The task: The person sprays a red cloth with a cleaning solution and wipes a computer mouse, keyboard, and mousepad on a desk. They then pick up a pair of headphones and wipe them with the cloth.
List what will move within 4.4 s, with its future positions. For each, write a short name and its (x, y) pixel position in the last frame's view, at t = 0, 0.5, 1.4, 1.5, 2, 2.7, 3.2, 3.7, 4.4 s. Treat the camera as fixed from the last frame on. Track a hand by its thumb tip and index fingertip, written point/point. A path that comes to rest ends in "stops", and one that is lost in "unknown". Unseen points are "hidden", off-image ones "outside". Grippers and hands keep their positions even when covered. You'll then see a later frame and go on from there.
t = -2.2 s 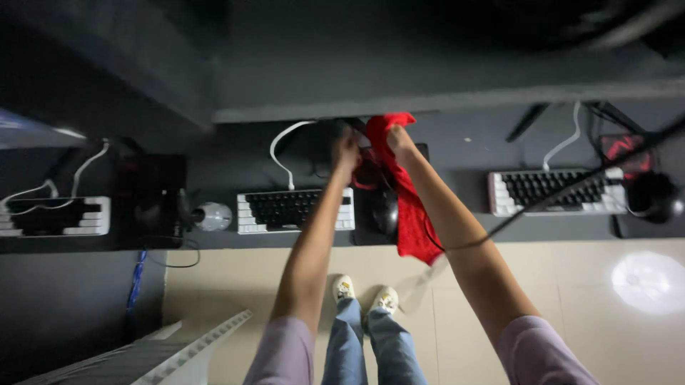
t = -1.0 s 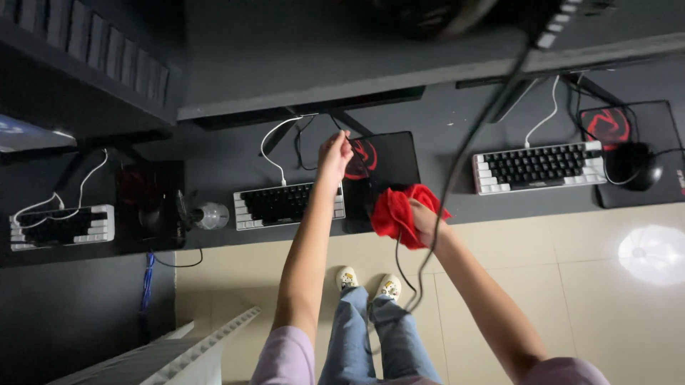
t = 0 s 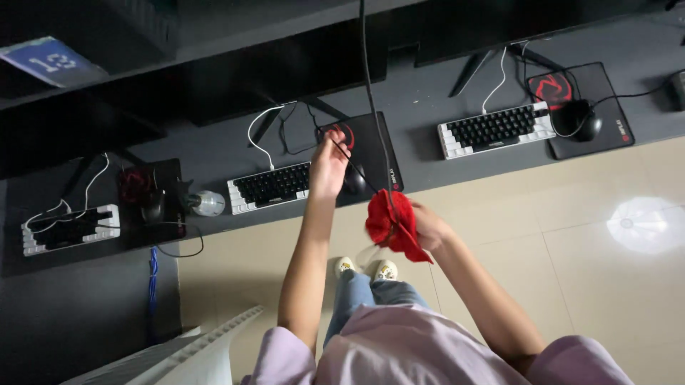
red cloth: (393, 225) (401, 233) (403, 235) (405, 222) (409, 199) (400, 216) (404, 239) (428, 201) (401, 186)
left hand: (327, 138)/(332, 137) (363, 175)/(391, 178) (353, 142)/(366, 147) (366, 155)/(380, 157) (398, 204)/(391, 202) (386, 179)/(392, 181) (343, 152)/(345, 147) (394, 198)/(395, 192) (387, 223)/(388, 221)
right hand: (391, 202)/(379, 206) (402, 206)/(391, 209) (400, 216)/(388, 208) (404, 206)/(392, 200) (408, 193)/(401, 185) (396, 210)/(388, 213) (409, 210)/(395, 208) (430, 190)/(418, 180) (402, 161)/(396, 153)

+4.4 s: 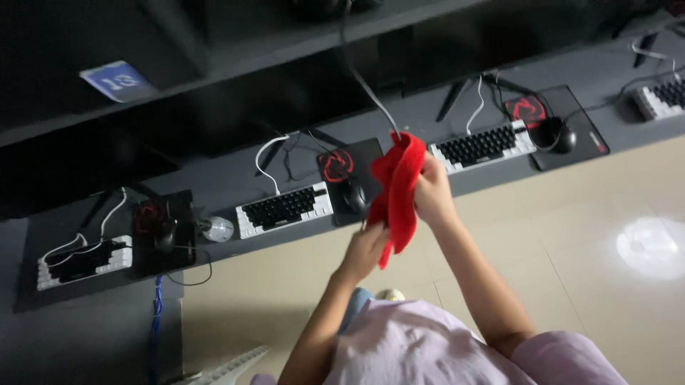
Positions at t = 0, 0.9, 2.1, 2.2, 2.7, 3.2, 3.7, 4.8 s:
red cloth: (397, 190) (365, 148) (417, 85) (417, 93) (378, 151) (404, 163) (345, 215) (376, 227)
black wired headphones: (334, 6) (334, 6) outside outside (309, 58) (313, 175) (308, 179) (373, 220)
left hand: (385, 229)/(387, 229) (359, 185)/(364, 177) (397, 89)/(395, 88) (368, 58)/(372, 61) (339, 103)/(316, 58) (324, 194)/(325, 157) (306, 188)/(332, 164) (353, 204)/(373, 197)
right hand: (397, 166)/(392, 159) (363, 98)/(355, 87) outside (443, 9)/(428, 11) (372, 132)/(367, 114) (407, 148)/(393, 129) (358, 235)/(349, 220) (361, 198)/(344, 181)

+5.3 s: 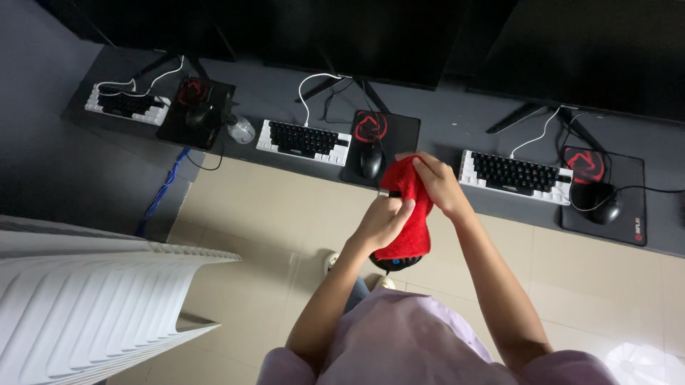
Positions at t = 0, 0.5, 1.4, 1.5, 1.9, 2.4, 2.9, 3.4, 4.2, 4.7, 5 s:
red cloth: (408, 209) (437, 201) (446, 173) (432, 178) (389, 187) (404, 214) (402, 244) (415, 242) (393, 220) (401, 225) (400, 215)
black wired headphones: (398, 225) (402, 227) (396, 159) (389, 161) (376, 161) (390, 176) (427, 186) (422, 188) (390, 164) (405, 165) (413, 160)
left hand: (412, 201)/(397, 222) (413, 220)/(407, 226) (419, 191)/(408, 163) (405, 181)/(401, 161) (379, 175)/(385, 161) (387, 170)/(386, 160) (430, 217)/(406, 200) (418, 207)/(401, 193) (359, 177)/(366, 165) (368, 175)/(377, 158) (389, 187)/(372, 147)
right hand: (416, 159)/(404, 154) (428, 178)/(413, 170) (433, 157)/(444, 132) (433, 165)/(437, 144) (401, 199)/(398, 168) (406, 190)/(400, 181) (411, 207)/(393, 194) (405, 200)/(393, 194) (400, 224)/(389, 222) (409, 213)/(394, 195) (408, 204)/(397, 179)

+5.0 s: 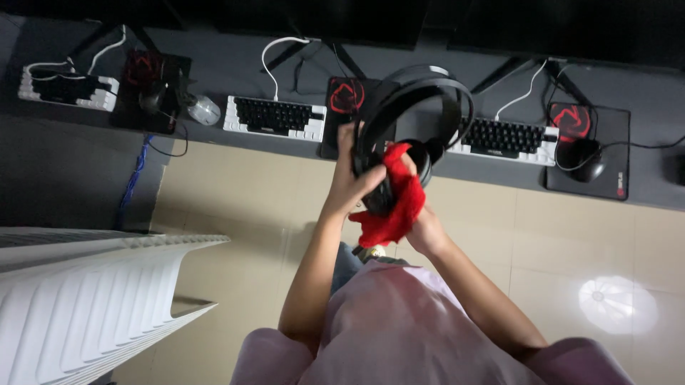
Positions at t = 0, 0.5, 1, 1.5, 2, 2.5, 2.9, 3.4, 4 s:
red cloth: (397, 201) (396, 197) (374, 201) (372, 172) (402, 219) (435, 184) (392, 159) (413, 168) (411, 179)
black wired headphones: (407, 141) (421, 146) (406, 138) (385, 127) (410, 157) (372, 127) (435, 130) (450, 159) (446, 141)
left hand: (383, 172)/(362, 130) (381, 167)/(372, 129) (361, 152)/(362, 130) (350, 144)/(352, 128) (370, 145)/(383, 143) (336, 133)/(356, 129) (402, 165)/(391, 133) (404, 168)/(402, 145) (390, 136)/(396, 122)
right hand: (405, 189)/(391, 162) (414, 175)/(390, 171) (380, 195)/(380, 184) (359, 167)/(366, 159) (453, 159)/(435, 154) (470, 173)/(460, 176) (406, 170)/(395, 150) (423, 153)/(411, 149) (392, 192)/(400, 174)

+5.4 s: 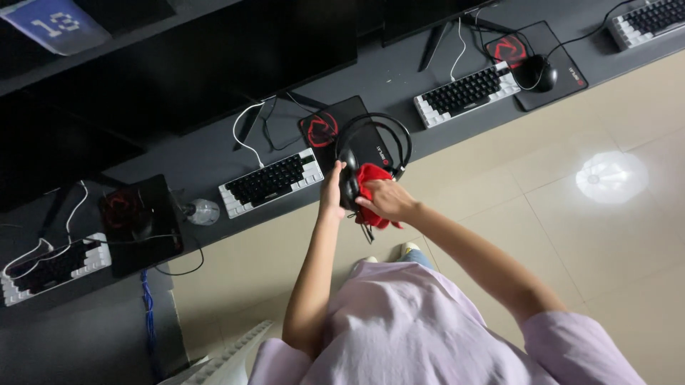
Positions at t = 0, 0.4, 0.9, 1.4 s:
red cloth: (375, 192) (387, 192) (372, 169) (421, 170)
black wired headphones: (370, 160) (384, 162) (389, 169) (396, 182)
left hand: (339, 163)/(346, 162) (371, 167)/(362, 157) (397, 190)/(383, 168) (399, 200)/(390, 185)
right hand: (359, 200)/(371, 193) (405, 171)/(386, 176) (380, 196)/(372, 177) (441, 137)/(419, 141)

